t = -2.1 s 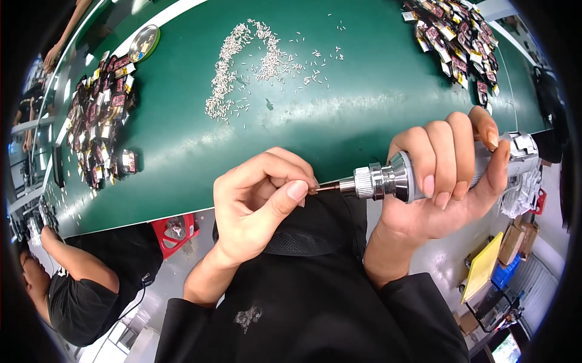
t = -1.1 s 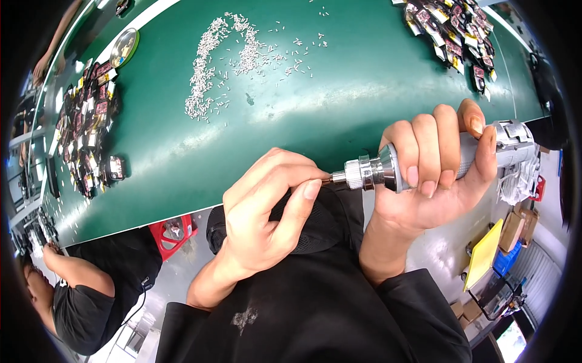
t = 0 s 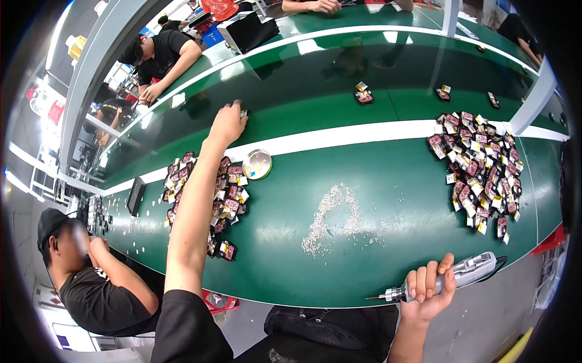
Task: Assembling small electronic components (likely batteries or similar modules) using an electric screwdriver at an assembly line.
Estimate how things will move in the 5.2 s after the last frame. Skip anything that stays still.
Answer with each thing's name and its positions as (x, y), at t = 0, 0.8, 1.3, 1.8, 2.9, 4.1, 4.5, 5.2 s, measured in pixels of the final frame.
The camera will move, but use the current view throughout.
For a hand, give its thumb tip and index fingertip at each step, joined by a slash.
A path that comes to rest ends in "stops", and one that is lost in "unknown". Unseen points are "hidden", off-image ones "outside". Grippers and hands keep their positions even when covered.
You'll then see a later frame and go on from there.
silver electric screwdriver: (443, 280) (438, 306) (422, 307) (456, 294) (455, 293) (448, 281) stops
small black module with pink label: (243, 115) (387, 280) (392, 285) (390, 291) (368, 285) hidden hidden hidden
tiny silver screw: (368, 299) (367, 326) (383, 309) (400, 290) hidden hidden hidden hidden
left hand: (245, 117)/(236, 104) (366, 286)/(386, 272) (371, 296)/(385, 281) (366, 300)/(383, 285) (344, 294)/(359, 276) (311, 256)/(315, 253) (309, 259)/(318, 253) (246, 152)/(241, 152)
right hand: (453, 267)/(444, 269) (449, 297)/(439, 302) (415, 300)/(411, 299) (497, 284)/(473, 285) (473, 296)/(465, 279) (466, 264)/(456, 268) unknown

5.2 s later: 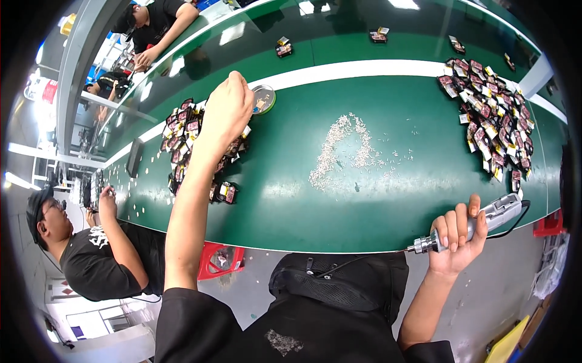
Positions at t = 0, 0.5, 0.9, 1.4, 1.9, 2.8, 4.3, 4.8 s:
silver electric screwdriver: (468, 227) (468, 225) (468, 226) (465, 226) (455, 244) (456, 232) (459, 234) (444, 260)
small black module with pink label: (284, 48) (284, 48) (284, 48) (284, 48) hidden hidden (390, 188) (409, 231)
tiny silver screw: hidden hidden hidden hidden (371, 247) (374, 236) (381, 252) (372, 274)
left hand: (246, 88)/(241, 89) (304, 138)/(307, 130) (315, 146)/(321, 139) (322, 172)/(331, 165) (369, 241)/(371, 244) (358, 221)/(361, 203) (354, 194)/(388, 168) (382, 238)/(404, 222)
right hand: (485, 210)/(475, 213) (484, 208)/(475, 211) (485, 208)/(476, 211) (488, 208)/(478, 211) (504, 224)/(491, 223) (501, 212)/(487, 210) (468, 223)/(458, 225) (442, 251)/(436, 252)

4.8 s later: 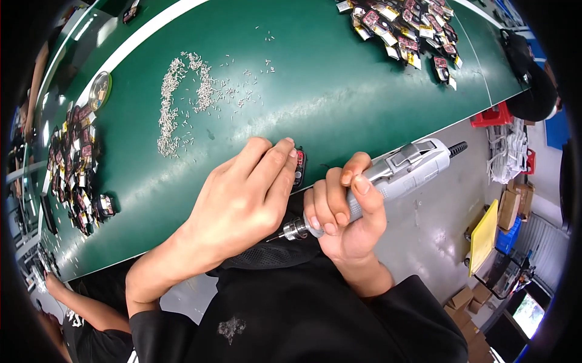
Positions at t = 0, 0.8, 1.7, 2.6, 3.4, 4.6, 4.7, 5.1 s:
silver electric screwdriver: (368, 189) (423, 158) (377, 144) (385, 126) (394, 129) (385, 133) (384, 141) (402, 190)
tiny silver screw: (269, 240) (308, 179) hidden hidden hidden hidden hidden hidden
left hand: (274, 183)/(291, 156) (267, 194)/(283, 161) (276, 203)/(285, 167) (67, 167)/(55, 153) (162, 103)/(161, 96) (195, 167)/(191, 165) (215, 185)/(212, 182) (209, 211)/(229, 220)
right hand: (360, 179)/(352, 182) (485, 139)/(449, 135) (414, 129)/(375, 135) (404, 106)/(391, 112) (390, 113)/(376, 120) (388, 101)/(377, 110) (392, 107)/(379, 116) (477, 135)/(455, 146)

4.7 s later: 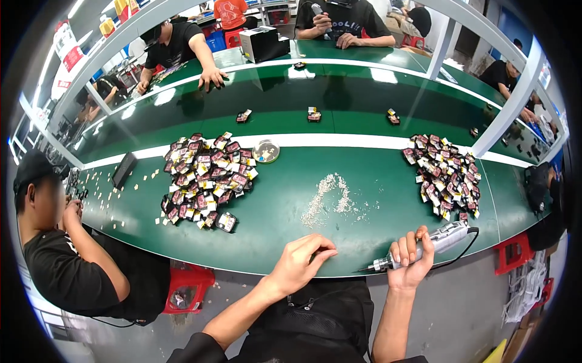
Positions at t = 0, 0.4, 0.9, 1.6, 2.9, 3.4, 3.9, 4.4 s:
silver electric screwdriver: (421, 249) (427, 251) (423, 261) (427, 249) (416, 264) (390, 270) (390, 269) (414, 240)
small black module with pink label: (244, 116) (244, 116) (244, 116) (244, 116) (357, 252) (360, 255) stops
tiny silver screw: hidden (348, 262) (353, 271) (367, 262) (353, 282) (358, 271) (362, 260) (366, 247)
left hand: (330, 249)/(330, 246) (341, 252)/(342, 264) (351, 262)/(348, 275) (265, 162)/(262, 170) (341, 267)/(360, 245) (344, 264)/(358, 249) (343, 270)/(352, 253) (339, 270)/(354, 253)
right hand: (428, 233)/(421, 237) (453, 231)/(443, 232) (456, 244)/(444, 243) (445, 234)/(438, 237) (430, 252)/(421, 254) (386, 264)/(382, 266) (380, 264)/(376, 265) (446, 223)/(423, 226)

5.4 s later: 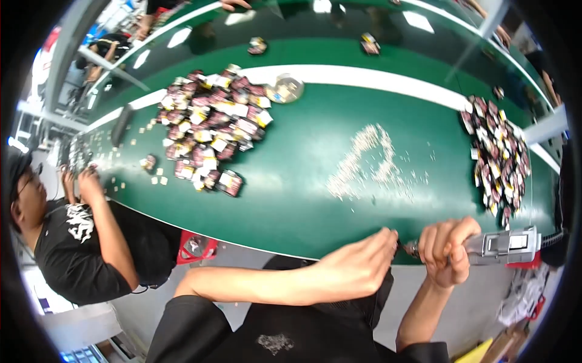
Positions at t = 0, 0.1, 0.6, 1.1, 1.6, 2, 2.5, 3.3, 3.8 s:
silver electric screwdriver: (473, 248) (480, 245) (466, 235) (462, 238) (466, 238) (465, 240) (463, 242) (467, 236) (470, 233)
small black module with pink label: (257, 46) (257, 46) (257, 46) (257, 46) (257, 46) (257, 46) (257, 46) (454, 93) (504, 129)
small black module with pink label: (369, 44) (369, 44) (369, 44) (369, 44) (369, 44) (369, 44) (369, 44) (507, 109) (552, 160)
left hand: (371, 266)/(389, 243) (367, 265)/(387, 240) (185, 124)/(184, 102) (311, 98)/(311, 34) unknown
right hand: (460, 251)/(454, 246) (468, 250)/(461, 242) (468, 223)/(458, 227) (462, 229)/(454, 233) (470, 226)/(461, 230) (471, 228)/(463, 231) (471, 227)/(465, 229) (458, 230)/(454, 231) (463, 226)/(460, 227)

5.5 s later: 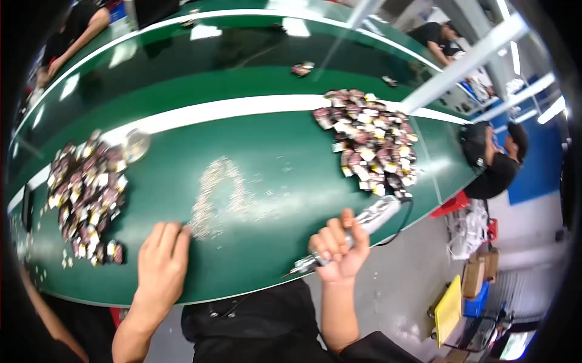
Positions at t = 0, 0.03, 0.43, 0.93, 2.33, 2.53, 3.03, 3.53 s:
silver electric screwdriver: (353, 232) (348, 232) (346, 234) (345, 229) (359, 267) (363, 267) (357, 271) (360, 283)
left hand: (189, 244)/(190, 223) (183, 249)/(183, 227) (175, 245)/(180, 232) (166, 228)/(168, 222) (256, 288)/(259, 294) (265, 287)/(269, 295) (268, 288)/(276, 296) (272, 290)/(275, 297)
right hand: (368, 216)/(361, 220) (359, 219)/(350, 223) (341, 226)/(334, 230) (334, 221)/(330, 227) (362, 251)/(355, 257) (374, 249)/(366, 256) (389, 248)/(381, 253) (395, 263)/(383, 266)

